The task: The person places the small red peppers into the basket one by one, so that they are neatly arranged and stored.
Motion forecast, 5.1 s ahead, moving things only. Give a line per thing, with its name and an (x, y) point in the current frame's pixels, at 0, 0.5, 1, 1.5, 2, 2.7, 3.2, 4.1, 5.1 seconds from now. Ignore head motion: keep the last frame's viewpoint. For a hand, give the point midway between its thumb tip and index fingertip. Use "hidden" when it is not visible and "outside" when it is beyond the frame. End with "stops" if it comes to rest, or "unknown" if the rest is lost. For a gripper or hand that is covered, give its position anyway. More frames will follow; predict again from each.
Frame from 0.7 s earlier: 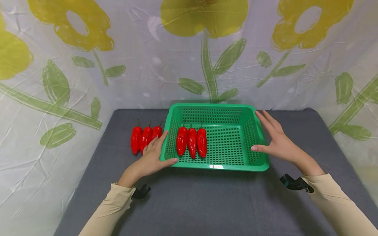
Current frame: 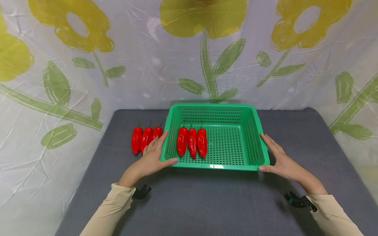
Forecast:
left hand: (170, 145) (169, 145) (169, 145) (154, 133) (137, 126) (135, 131) (135, 132) (136, 132) (132, 128)

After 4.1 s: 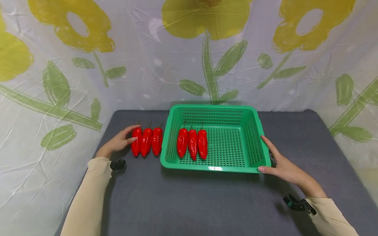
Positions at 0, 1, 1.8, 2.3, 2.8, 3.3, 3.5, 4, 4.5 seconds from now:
small red pepper: (136, 142) (133, 139) (148, 123) (168, 118) (189, 116) (204, 121) (209, 124) (214, 133) (214, 139)
left hand: (136, 132) (132, 129) (147, 112) (167, 106) (188, 104) (203, 110) (208, 113) (214, 123) (214, 129)

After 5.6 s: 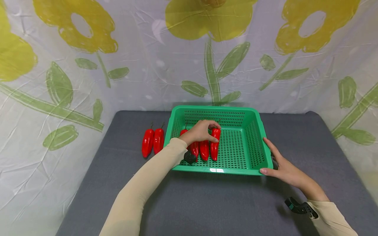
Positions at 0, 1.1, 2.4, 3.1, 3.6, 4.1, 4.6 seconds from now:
left hand: (216, 135) (214, 134) (213, 131) (208, 120) (187, 113) (163, 112) (148, 120)

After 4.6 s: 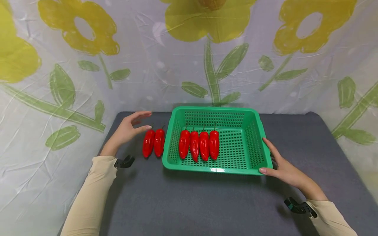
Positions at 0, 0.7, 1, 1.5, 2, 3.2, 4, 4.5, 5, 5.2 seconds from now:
small red pepper: (148, 143) (148, 143) (148, 143) (148, 143) (148, 143) (147, 143) (152, 123) (173, 116) (193, 113) (199, 114)
left hand: (148, 120) (146, 132) (148, 134) (148, 135) (148, 135) (146, 133) (153, 113) (173, 104) (194, 102) (200, 102)

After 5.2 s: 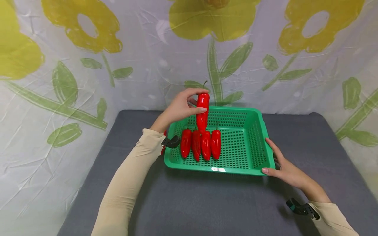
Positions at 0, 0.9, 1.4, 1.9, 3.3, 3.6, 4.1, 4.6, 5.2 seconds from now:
small red pepper: (203, 113) (223, 120) (227, 128) (228, 133) (226, 144) stops
left hand: (203, 101) (223, 110) (227, 117) (229, 123) (227, 134) stops

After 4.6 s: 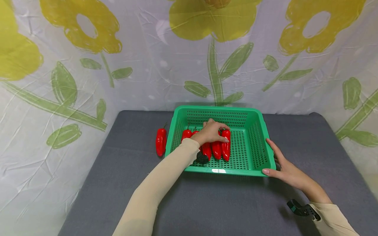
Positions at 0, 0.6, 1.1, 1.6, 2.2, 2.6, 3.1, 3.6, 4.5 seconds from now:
left hand: (226, 135) (225, 136) (225, 136) (225, 134) (225, 121) (207, 109) (168, 106) (158, 121) (159, 135)

